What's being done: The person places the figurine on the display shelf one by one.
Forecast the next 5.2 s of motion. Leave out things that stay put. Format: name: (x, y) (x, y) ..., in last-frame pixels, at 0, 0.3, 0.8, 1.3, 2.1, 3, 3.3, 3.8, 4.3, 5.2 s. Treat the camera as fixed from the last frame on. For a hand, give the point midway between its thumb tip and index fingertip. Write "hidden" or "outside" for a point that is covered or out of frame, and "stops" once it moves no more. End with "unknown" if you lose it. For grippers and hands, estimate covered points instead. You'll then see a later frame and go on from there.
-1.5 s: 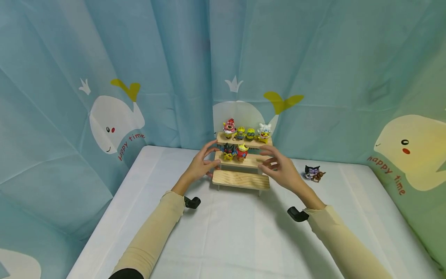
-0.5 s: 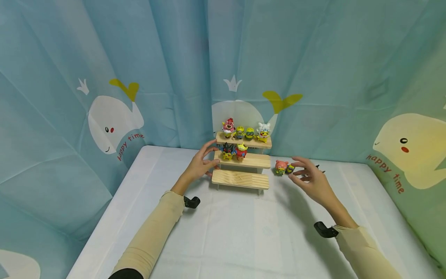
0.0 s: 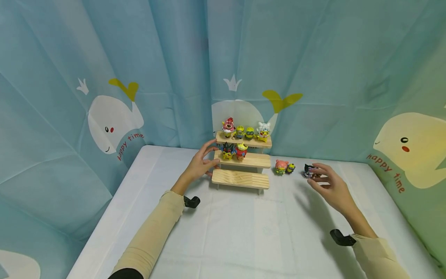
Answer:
brown bear figurine: (318, 175) (318, 175) (318, 175) (318, 175) (318, 175) (320, 177) (323, 177) (324, 178) (320, 184) (308, 180)
right hand: (318, 172) (327, 174) (332, 172) (327, 172) (327, 173) (328, 174) (331, 174) (333, 177) (330, 183) (317, 180)

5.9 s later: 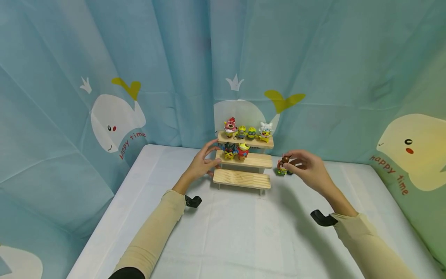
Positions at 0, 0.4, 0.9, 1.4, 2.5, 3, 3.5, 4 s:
brown bear figurine: (283, 163) (272, 159) (259, 157) (255, 157) stops
right hand: (293, 160) (280, 157) (268, 154) (263, 153) (262, 153) (263, 155) (278, 159) (302, 165)

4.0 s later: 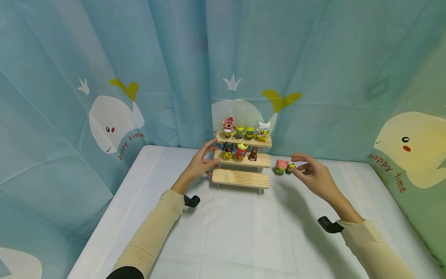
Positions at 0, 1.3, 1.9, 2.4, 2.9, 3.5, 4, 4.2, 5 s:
right hand: (300, 163) (330, 171) (325, 169) (319, 168) (319, 169) (318, 169) (318, 169) (318, 169) (327, 171)

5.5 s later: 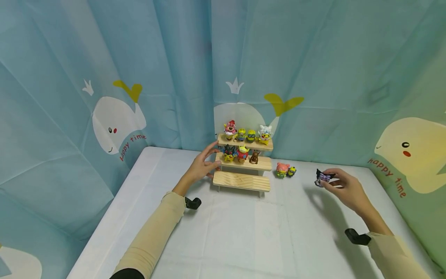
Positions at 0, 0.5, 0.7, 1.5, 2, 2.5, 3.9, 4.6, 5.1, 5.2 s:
black and purple Kuromi figurine: (322, 178) (317, 181) (310, 178) (274, 173) (251, 171) (237, 172) (231, 173) stops
right hand: (331, 179) (324, 182) (317, 180) (282, 174) (259, 172) (244, 171) (238, 173) (239, 175) (247, 178) (250, 179)

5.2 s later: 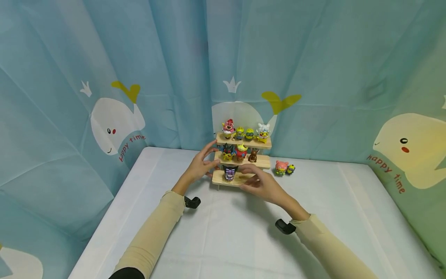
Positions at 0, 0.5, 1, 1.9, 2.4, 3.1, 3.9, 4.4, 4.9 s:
right hand: (248, 177) (270, 181) (280, 182) (301, 170) (300, 166) (298, 166) (298, 167) (298, 167) (305, 165)

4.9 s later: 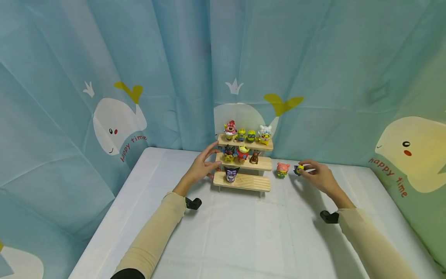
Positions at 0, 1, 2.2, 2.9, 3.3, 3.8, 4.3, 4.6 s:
small green alien figurine in purple outfit: (299, 170) (311, 174) (284, 169) (260, 173) (251, 175) (244, 176) stops
right hand: (307, 167) (321, 174) (294, 168) (270, 172) (260, 173) (253, 175) stops

